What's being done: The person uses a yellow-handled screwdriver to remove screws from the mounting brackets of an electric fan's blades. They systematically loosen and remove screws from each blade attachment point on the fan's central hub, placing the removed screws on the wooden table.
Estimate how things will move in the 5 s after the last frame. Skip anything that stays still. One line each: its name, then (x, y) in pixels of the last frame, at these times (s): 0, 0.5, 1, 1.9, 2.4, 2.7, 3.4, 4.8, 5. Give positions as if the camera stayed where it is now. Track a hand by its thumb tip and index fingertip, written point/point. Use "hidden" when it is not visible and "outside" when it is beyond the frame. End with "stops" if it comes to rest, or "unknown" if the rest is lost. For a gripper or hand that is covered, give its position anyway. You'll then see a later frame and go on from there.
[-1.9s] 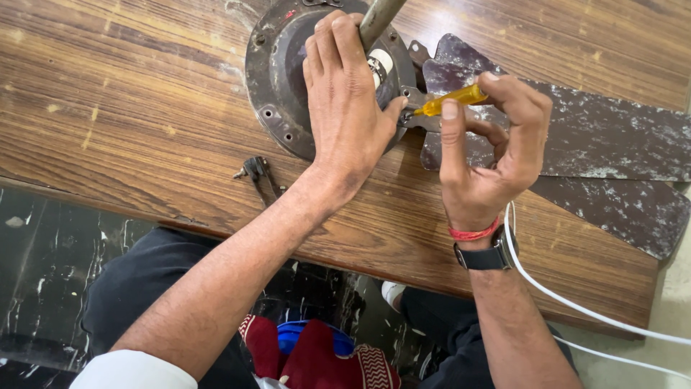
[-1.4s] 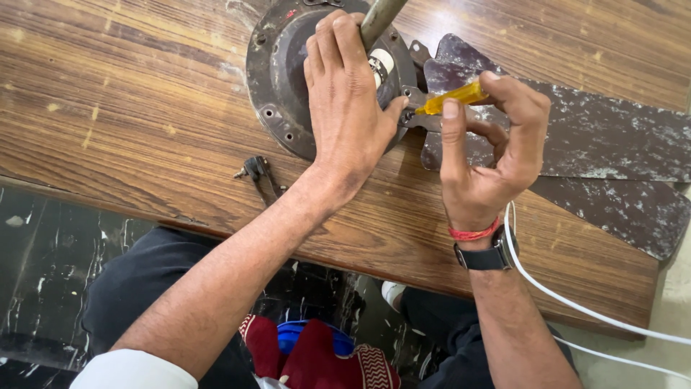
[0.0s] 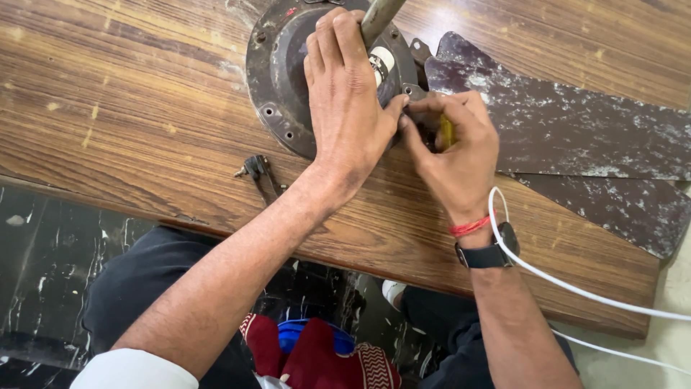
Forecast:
yellow-handled screwdriver: (446, 132) (433, 141) hidden hidden (428, 165) (446, 145) (462, 125) (463, 107) (473, 94)
worn brown fan blade: (572, 130) (572, 130) (572, 130) (572, 130) (572, 130) (578, 122) (580, 100) (575, 64) (575, 64)
worn brown fan blade: hidden hidden hidden hidden hidden hidden hidden (594, 58) (594, 94)
small metal screw: (404, 116) (396, 135) hidden hidden hidden hidden hidden hidden hidden
left hand: (399, 89)/(354, 15) (403, 90)/(352, 14) (403, 91)/(356, 8) (404, 90)/(358, 9) (411, 78)/(357, 12) (416, 60)/(360, 12) (402, 25)/(368, 39) (377, 30)/(366, 51) (378, 29)/(366, 50)
right hand: (404, 122)/(416, 108) (398, 142)/(403, 132) (333, 236)/(329, 214) (334, 217)/(340, 200) (412, 188)/(407, 173) (429, 141)/(421, 136) (439, 103)/(436, 90) (491, 89)/(492, 47) (494, 84)/(505, 61)

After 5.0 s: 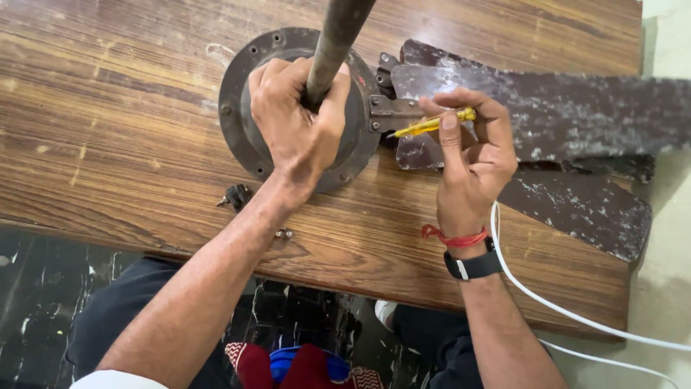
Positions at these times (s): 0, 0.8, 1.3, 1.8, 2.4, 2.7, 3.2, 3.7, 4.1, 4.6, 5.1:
yellow-handled screwdriver: (430, 124) (408, 130) (404, 133) (402, 126) (408, 120) (413, 119) (419, 120) (417, 117) (416, 116) (398, 118) (388, 124)
worn brown fan blade: (545, 116) (537, 145) (538, 138) stops
left hand: (340, 71)/(331, 89) (353, 69)/(336, 98) (354, 68)/(338, 89) (414, 194)/(386, 157) (485, 257)/(466, 213) (482, 258)/(461, 171) (480, 208)/(461, 150) (383, 135)/(359, 99) (363, 74)/(325, 38) (351, 105)/(318, 51) (342, 108)/(315, 53)
right hand: (446, 114)/(455, 94) (411, 123)/(425, 110) (402, 127)/(413, 118) (396, 119)/(413, 99) (400, 110)/(416, 92) (406, 113)/(424, 93) (407, 113)/(425, 87) (397, 118)/(416, 89) (396, 115)/(415, 86) (396, 114)/(415, 87) (390, 121)/(405, 108)

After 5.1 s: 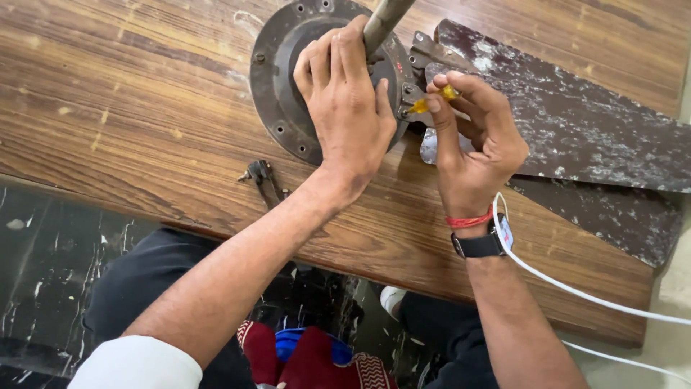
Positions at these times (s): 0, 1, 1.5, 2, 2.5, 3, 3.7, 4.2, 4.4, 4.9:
left hand: (379, 82)/(362, 18) (387, 57)/(363, 22) (379, 56)/(363, 19) (380, 56)/(363, 17) stops
right hand: (433, 98)/(452, 84) (448, 96)/(466, 76) (428, 101)/(447, 83) (440, 98)/(459, 78) (455, 88)/(476, 75) (450, 90)/(470, 77) (446, 89)/(464, 73) (444, 93)/(456, 80) (445, 91)/(456, 80) (453, 92)/(453, 74)

